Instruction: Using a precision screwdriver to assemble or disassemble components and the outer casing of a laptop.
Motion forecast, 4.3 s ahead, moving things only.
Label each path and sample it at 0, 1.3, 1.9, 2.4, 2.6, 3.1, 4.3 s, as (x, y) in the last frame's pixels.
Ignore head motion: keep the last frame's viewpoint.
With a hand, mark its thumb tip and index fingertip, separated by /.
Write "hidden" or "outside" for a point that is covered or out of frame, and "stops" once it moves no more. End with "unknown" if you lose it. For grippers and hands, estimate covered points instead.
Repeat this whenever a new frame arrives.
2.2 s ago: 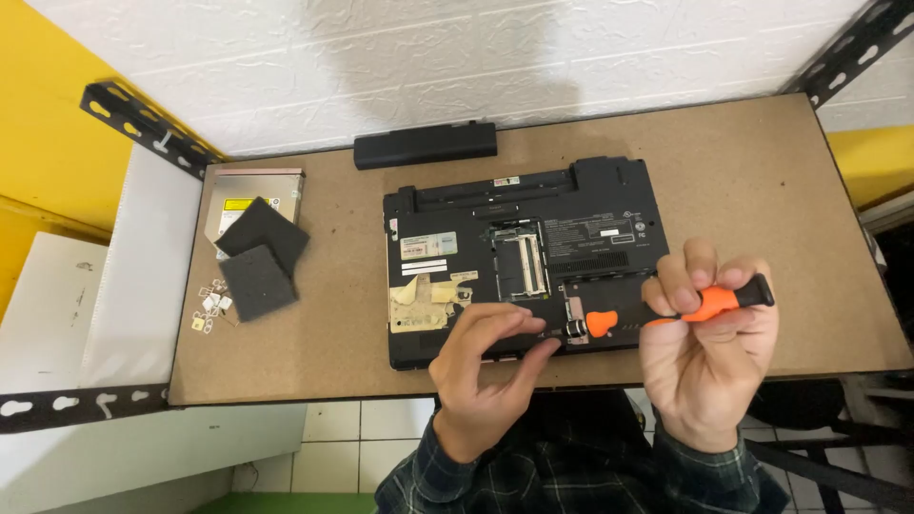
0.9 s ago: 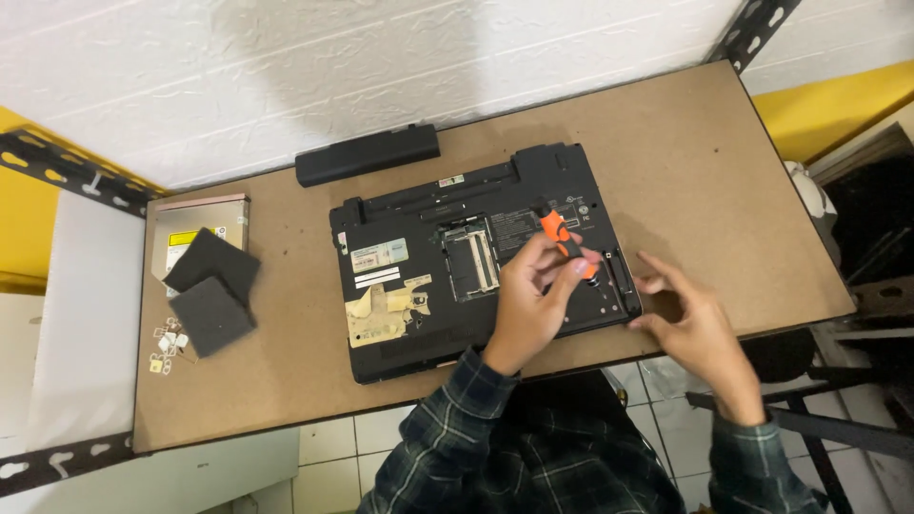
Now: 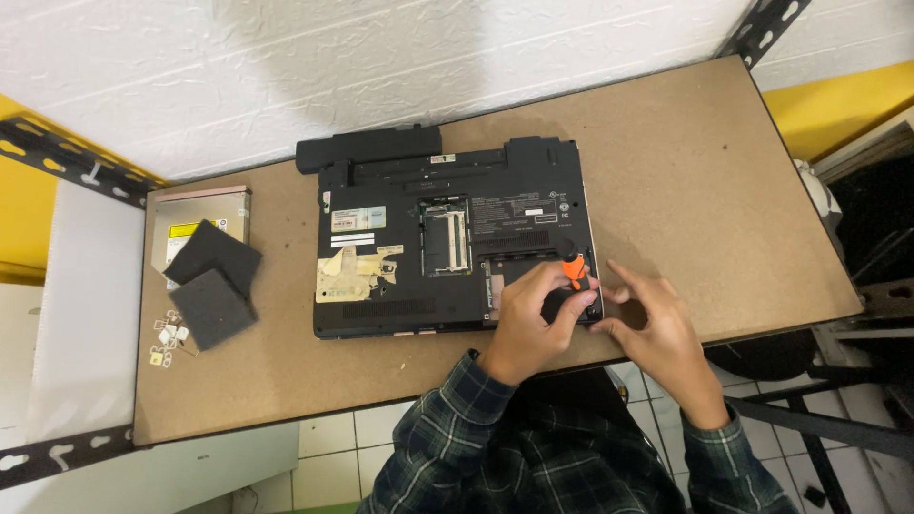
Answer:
orange and black precision screwdriver: (577, 274) (595, 292) (595, 285) (602, 298) (600, 302) (605, 297) (595, 299)
left hand: (599, 293)/(593, 274) (619, 318)/(599, 294) (605, 302)/(597, 289) (611, 312)/(600, 303) (602, 314)/(613, 303) (606, 312)/(620, 279) (602, 309)/(604, 304)
right hand: (589, 331)/(608, 263) (585, 306)/(575, 292) (578, 305)/(588, 256) (590, 317)/(585, 270) (602, 300)/(576, 269) (614, 293)/(589, 249) (601, 300)/(602, 223)

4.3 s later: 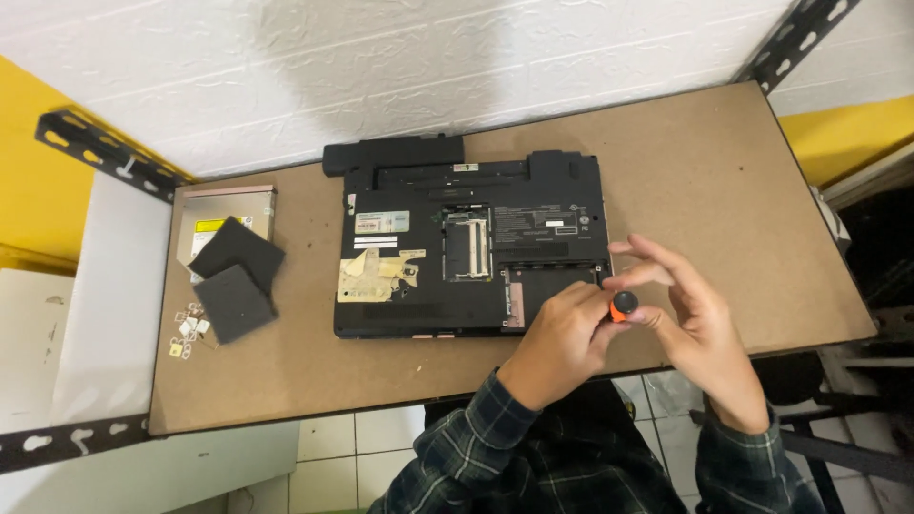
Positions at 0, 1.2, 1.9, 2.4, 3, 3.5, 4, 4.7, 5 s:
orange and black precision screwdriver: (620, 308) (491, 300) (303, 304) (305, 309) (503, 268) (524, 187) (518, 190) (515, 201) (513, 201)
black laptop: (474, 247) (474, 247) (483, 256) (498, 258) stops
left hand: (624, 319)/(626, 314) (528, 310)/(530, 304) (323, 307)/(343, 295) (325, 314)/(343, 307) (527, 317)/(500, 291) (317, 235)/(322, 224) (342, 215)/(344, 207) (447, 222)/(423, 189) (444, 221)/(420, 189)
right hand: (628, 309)/(631, 234) (651, 333)/(664, 256) (613, 293)/(627, 246) (627, 289)/(637, 245) (490, 275)/(480, 285) (520, 188)/(509, 178) (523, 188)/(507, 181) (513, 200)/(494, 193) (512, 201)/(493, 194)

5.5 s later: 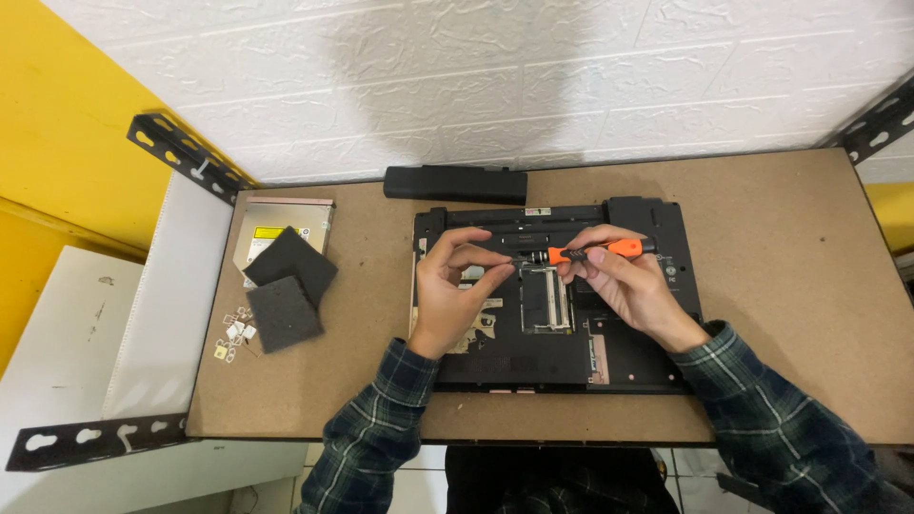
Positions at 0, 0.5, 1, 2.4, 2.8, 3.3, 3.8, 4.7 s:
orange and black precision screwdriver: (586, 253) (585, 253) (585, 255) (558, 259) (443, 186) (376, 172) (384, 180) (417, 173)
left hand: (512, 267)/(490, 232) (511, 267)/(488, 234) (511, 269)/(488, 236) (527, 308)/(516, 255) (443, 228)/(425, 186) (398, 191)/(384, 175) (405, 199)/(389, 187) (437, 186)/(424, 175)
right hand: (585, 253)/(564, 243) (586, 254)/(565, 244) (585, 255)/(565, 245) (540, 264)/(519, 261) (419, 206)/(433, 209) (456, 224)/(450, 204) (467, 216)/(454, 202) (507, 169)/(495, 160)

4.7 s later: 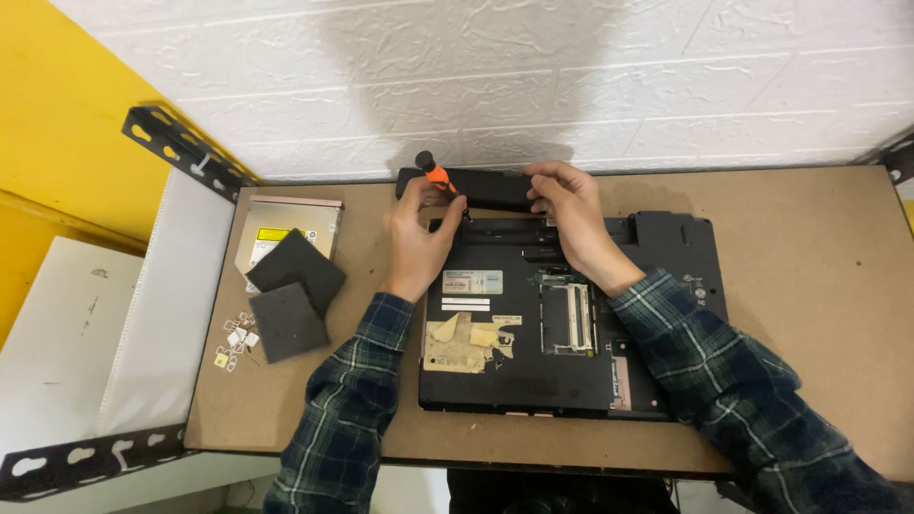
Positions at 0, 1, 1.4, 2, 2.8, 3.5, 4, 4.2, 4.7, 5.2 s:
orange and black precision screwdriver: (441, 180) (444, 182) (451, 183) (447, 184) (454, 184) (461, 176) (466, 175) (464, 174) (455, 177) (452, 184)
left hand: (461, 195)/(448, 183) (463, 195)/(449, 186) (467, 200)/(456, 184) (468, 209)/(471, 190) (475, 203)/(462, 187) (471, 201)/(475, 192) (477, 198)/(477, 193) (475, 200)/(480, 188) (487, 205)/(475, 188) (483, 210)/(466, 199)
right hand: (536, 178)/(523, 168) (534, 182)/(520, 170) (532, 185)/(518, 172) (442, 176)/(431, 163) (435, 181)/(427, 167) (447, 174)/(423, 133) (440, 179)/(421, 141) (446, 183)/(428, 142) (440, 188)/(433, 128) (440, 188)/(438, 127)

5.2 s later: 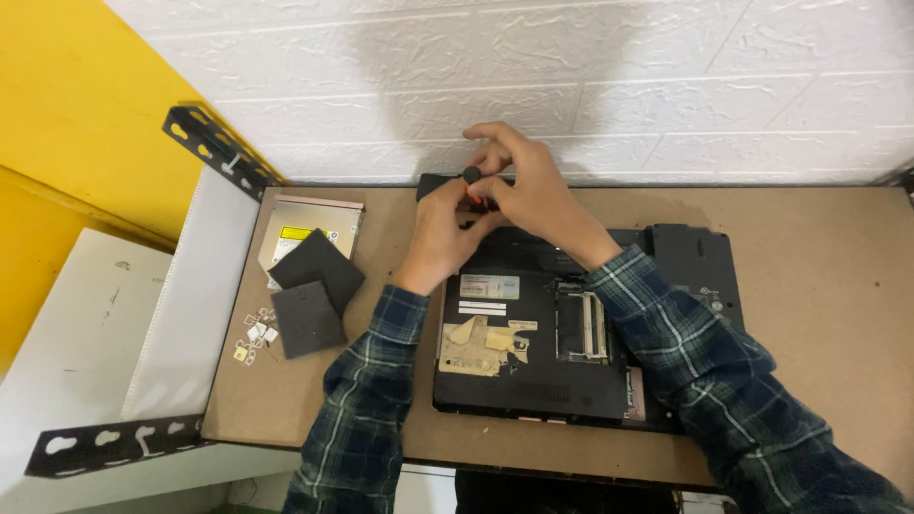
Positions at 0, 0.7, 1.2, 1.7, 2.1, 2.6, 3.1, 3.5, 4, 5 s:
right hand: (464, 193)/(464, 134) (457, 198)/(456, 122) (463, 191)/(462, 115) (461, 188)/(460, 123) (465, 187)/(463, 111) (462, 202)/(468, 121) (462, 198)/(467, 124) (454, 199)/(466, 135) (467, 184)/(471, 118) (459, 199)/(477, 130)

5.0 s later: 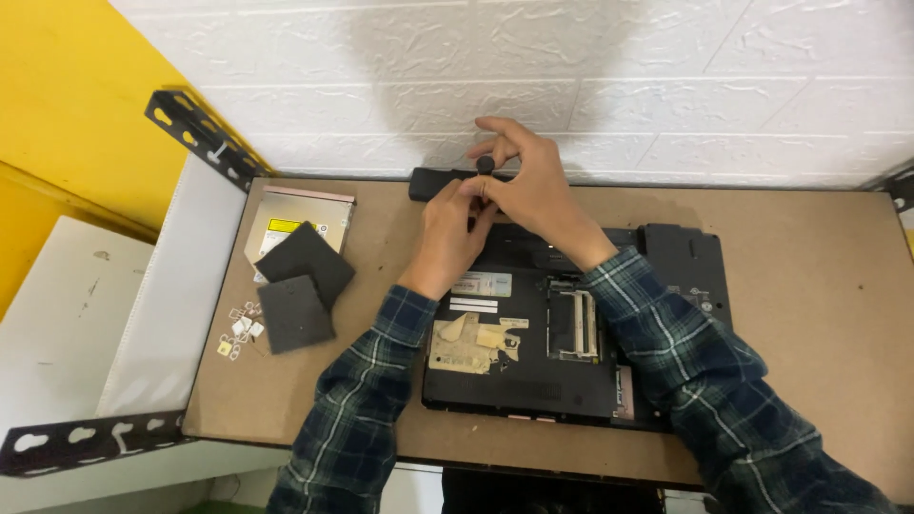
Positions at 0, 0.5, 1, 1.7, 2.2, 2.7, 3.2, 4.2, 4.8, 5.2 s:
orange and black precision screwdriver: (484, 180) (472, 181) (687, 191) (667, 222) (657, 233) (745, 389) (754, 454) (740, 442) (745, 423) (776, 410)
left hand: (493, 204)/(487, 200) (482, 207)/(486, 188) (377, 259)/(377, 263) (371, 259)/(372, 253) (389, 261)/(390, 260) (533, 384)/(513, 360) (568, 424)/(559, 419) (592, 432)/(579, 441) (609, 418)/(607, 414) (640, 427)/(618, 365)
right hand: (455, 191)/(476, 120) (464, 189)/(471, 179) (713, 190)/(715, 174) (700, 210)/(693, 195) (686, 220)/(678, 204) (780, 393)/(796, 381) (806, 479)/(799, 448) (794, 463)/(792, 432) (790, 441)/(777, 412) (813, 420)/(798, 403)

